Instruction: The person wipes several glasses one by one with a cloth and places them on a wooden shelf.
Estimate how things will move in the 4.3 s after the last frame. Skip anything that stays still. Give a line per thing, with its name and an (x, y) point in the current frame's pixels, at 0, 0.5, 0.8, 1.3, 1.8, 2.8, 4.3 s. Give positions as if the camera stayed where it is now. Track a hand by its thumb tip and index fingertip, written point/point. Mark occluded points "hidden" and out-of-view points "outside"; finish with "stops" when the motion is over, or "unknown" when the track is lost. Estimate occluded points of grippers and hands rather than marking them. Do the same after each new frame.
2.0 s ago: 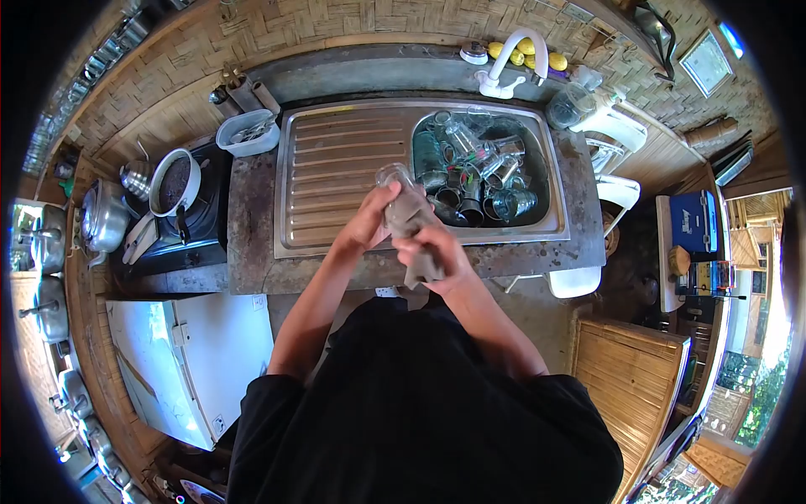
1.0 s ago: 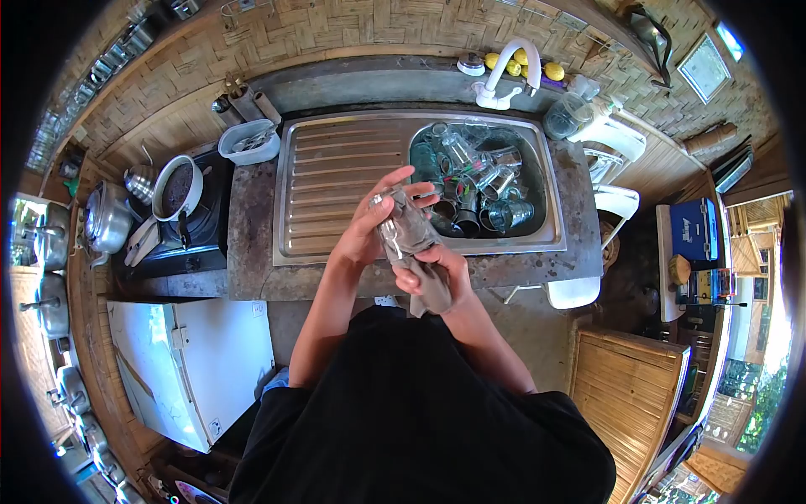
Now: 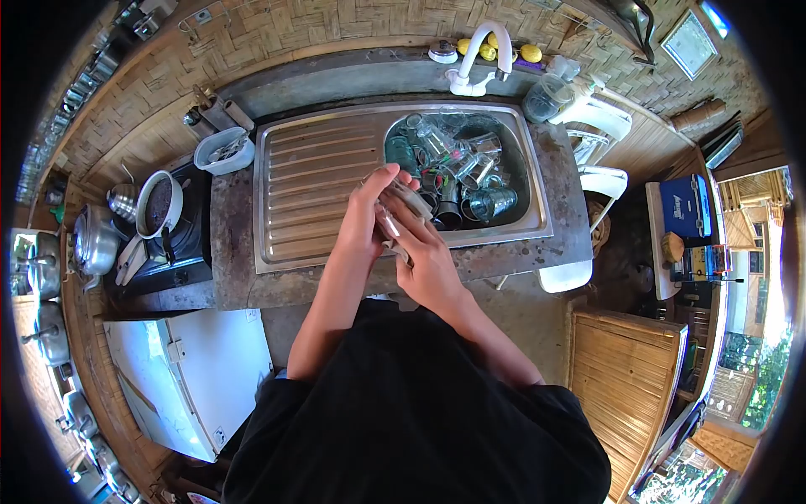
grey-brown cloth: (405, 217) (374, 256) (392, 247) (368, 254) (396, 265) (501, 230) (555, 193)
clear glass mug: (397, 212) (372, 216) (350, 202) (358, 223) (395, 228) (492, 212) (533, 199)
left hand: (390, 165)/(399, 172) (375, 182)/(383, 191) (321, 160)/(338, 169) (366, 191)/(373, 197) (391, 191)/(402, 198) (497, 180)/(495, 187) (533, 173)/(547, 178)
right hand: (403, 254)/(384, 210) (372, 259)/(363, 210) (402, 248)/(370, 246) (364, 260)/(364, 206) (393, 252)/(390, 222) (499, 249)/(501, 210) (563, 217)/(559, 196)

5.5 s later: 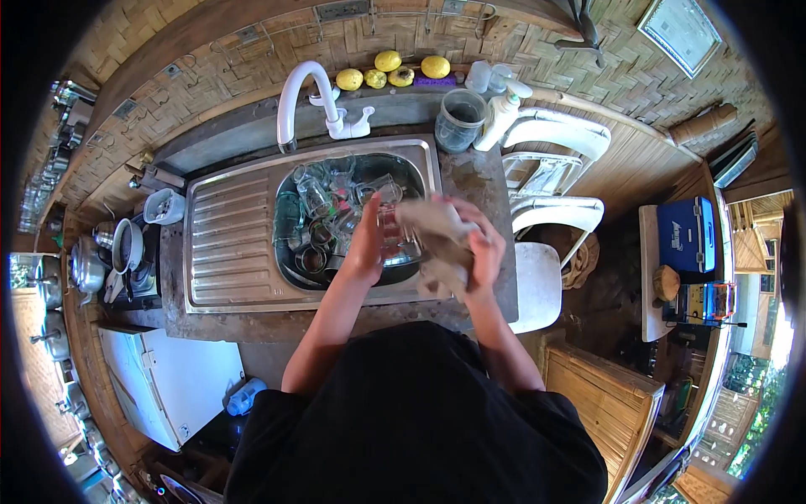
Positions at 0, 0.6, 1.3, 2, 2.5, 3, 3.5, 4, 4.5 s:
grey-brown cloth: (440, 246) (421, 282) (429, 235) (432, 277) (415, 244) (412, 287) (384, 262) (410, 272) (394, 251)
clear glass mug: (394, 224) (408, 225) (406, 240) (394, 240) (399, 252) (399, 241) (388, 269) (394, 229) (393, 261)
left hand: (375, 195)/(401, 214) (389, 188)/(414, 208) (393, 215)/(412, 217) (383, 208)/(397, 225) (382, 226)/(399, 221) (388, 214)/(400, 224) (384, 227)/(402, 231) (372, 203)/(403, 213) (363, 212)/(401, 222)
right hand: (469, 228)/(447, 223) (448, 281)/(429, 280) (442, 230)/(427, 214) (461, 267)/(437, 266) (431, 240)/(413, 232) (425, 285)/(412, 285) (413, 270)/(400, 266) (442, 259)/(418, 259) (411, 242)/(391, 238)

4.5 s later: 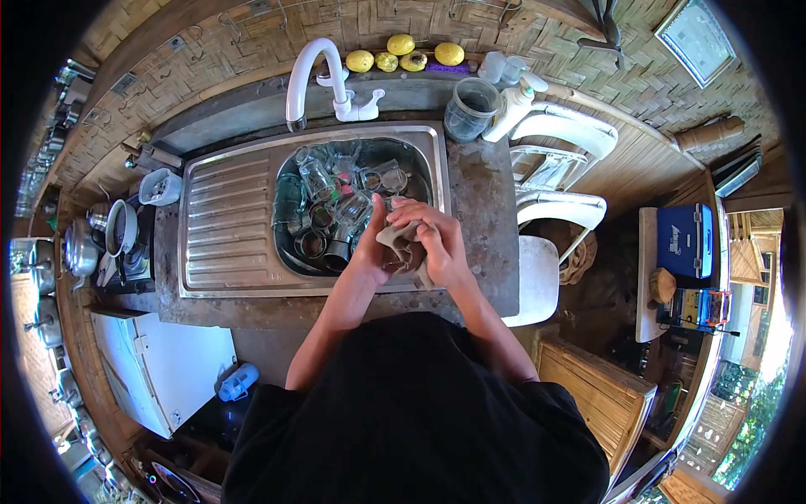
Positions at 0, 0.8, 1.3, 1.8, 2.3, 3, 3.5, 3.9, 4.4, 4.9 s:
grey-brown cloth: (403, 239) (436, 236) (401, 247) (422, 248) (406, 298) (287, 270) (255, 277) (253, 259) (249, 269) (242, 285)
clear glass mug: (399, 249) (406, 231) (408, 229) (400, 228) (374, 229) (288, 253) (268, 266) (252, 276) (247, 263) (237, 268)
left hand: (370, 197)/(409, 209) (394, 205)/(419, 214) (392, 200)/(407, 220) (389, 193)/(399, 202) (357, 197)/(371, 208) (270, 235)/(299, 226) (244, 241)/(272, 235) (217, 229)/(241, 224) (228, 232)/(267, 240) (212, 229)/(257, 233)
right hand: (422, 230)/(401, 225) (462, 214)/(437, 215) (406, 276)/(401, 272) (436, 235)/(425, 236) (416, 276)/(401, 275) (282, 270)/(284, 225) (248, 307)/(268, 242) (233, 292)/(250, 237) (226, 289)/(230, 231) (230, 258)/(227, 247)

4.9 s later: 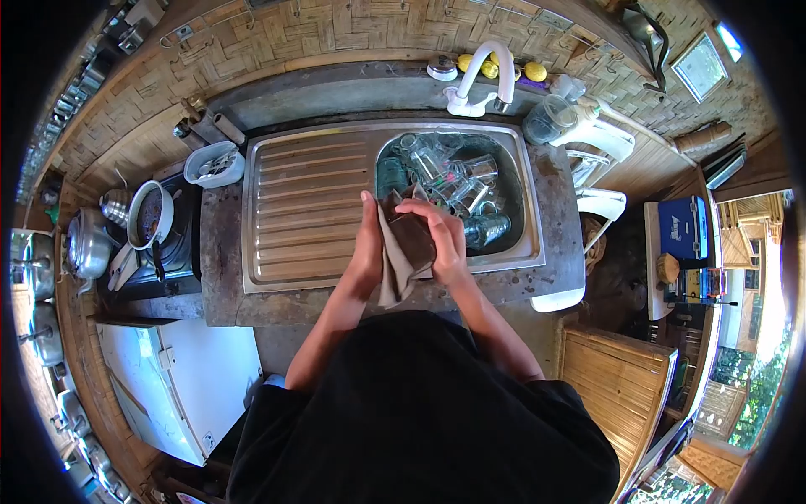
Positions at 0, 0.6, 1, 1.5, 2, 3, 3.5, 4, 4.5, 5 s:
grey-brown cloth: (399, 258) (380, 236) (373, 249) (365, 245) (367, 246) (366, 232) (369, 242) (377, 238) (386, 245) (403, 282)
clear glass mug: (411, 236) (396, 229) (402, 241) (384, 246) (373, 224) (386, 239) (385, 243) (401, 237) (396, 252) (420, 245)
left hand: (364, 193)/(418, 203) (344, 204)/(387, 203) (371, 208)/(380, 207) (349, 192)/(378, 203) (326, 199)/(380, 200) (338, 206)/(375, 207) (344, 206)/(370, 206) (371, 205)/(378, 210) (369, 194)/(401, 209) (393, 213)/(422, 217)
right hand: (435, 217)/(404, 211) (402, 231)/(418, 210) (426, 214)/(407, 221) (407, 226)/(401, 221) (369, 247)/(396, 206) (410, 222)/(394, 232) (408, 231)/(402, 231) (425, 223)/(410, 237) (390, 240)/(403, 258) (433, 208)/(432, 229)

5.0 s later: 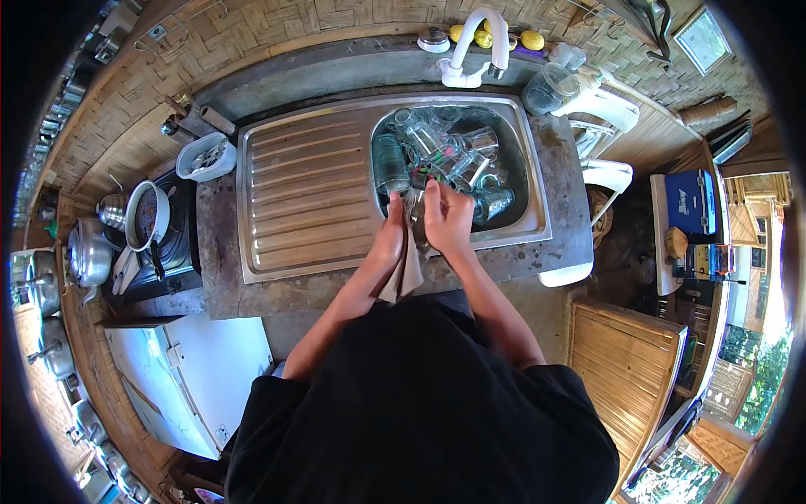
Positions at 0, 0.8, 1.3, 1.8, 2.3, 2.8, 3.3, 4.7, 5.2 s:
grey-brown cloth: (404, 262) (467, 217) (518, 211) (550, 187) stops
clear glass mug: (418, 223) (499, 190) (554, 189) (587, 214) (566, 178) (427, 145) hidden hidden hidden
left hand: (388, 191)/(420, 194) (468, 167)/(502, 173) (518, 170)/(553, 182) (578, 184)/(566, 164) (575, 200)/(554, 172) (449, 165)/(404, 121) unknown
right hand: (429, 184)/(430, 206) (512, 210)/(506, 212) (567, 208)/(555, 201) (596, 215)/(590, 223) (585, 172)/(577, 183) (456, 172)/(440, 121) unknown

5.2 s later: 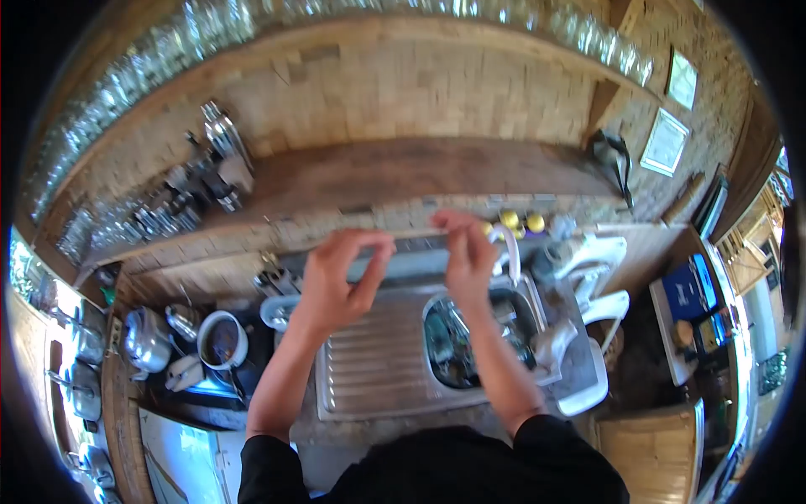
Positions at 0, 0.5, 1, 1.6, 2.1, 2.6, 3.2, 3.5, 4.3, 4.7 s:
grey-brown cloth: (553, 346) (553, 346) (553, 346) (545, 344) (551, 336) (535, 364) (526, 375) (514, 366) (517, 362) (526, 358)
clear glass mug: (496, 337) (496, 337) (494, 335) (519, 332) (522, 334) (514, 344) (508, 361) (510, 356) (520, 353) (516, 346)
left hand: (380, 248)/(381, 237) (449, 392)/(446, 390) (500, 344)/(489, 332) (539, 335)/(527, 321) (546, 336)/(526, 327) (527, 341)/(528, 336) (520, 356)/(523, 354) (528, 352)/(527, 348) (542, 348)/(538, 343) (536, 337)/(535, 337)
right hand: (453, 225)/(442, 219) (474, 391)/(474, 386) (501, 350)/(512, 318) (563, 329)/(581, 319) (565, 329)/(567, 327) (553, 357)/(546, 351) (540, 368)/(540, 358) (537, 385)/(540, 356) (544, 380)/(543, 354) (544, 370)/(553, 350)

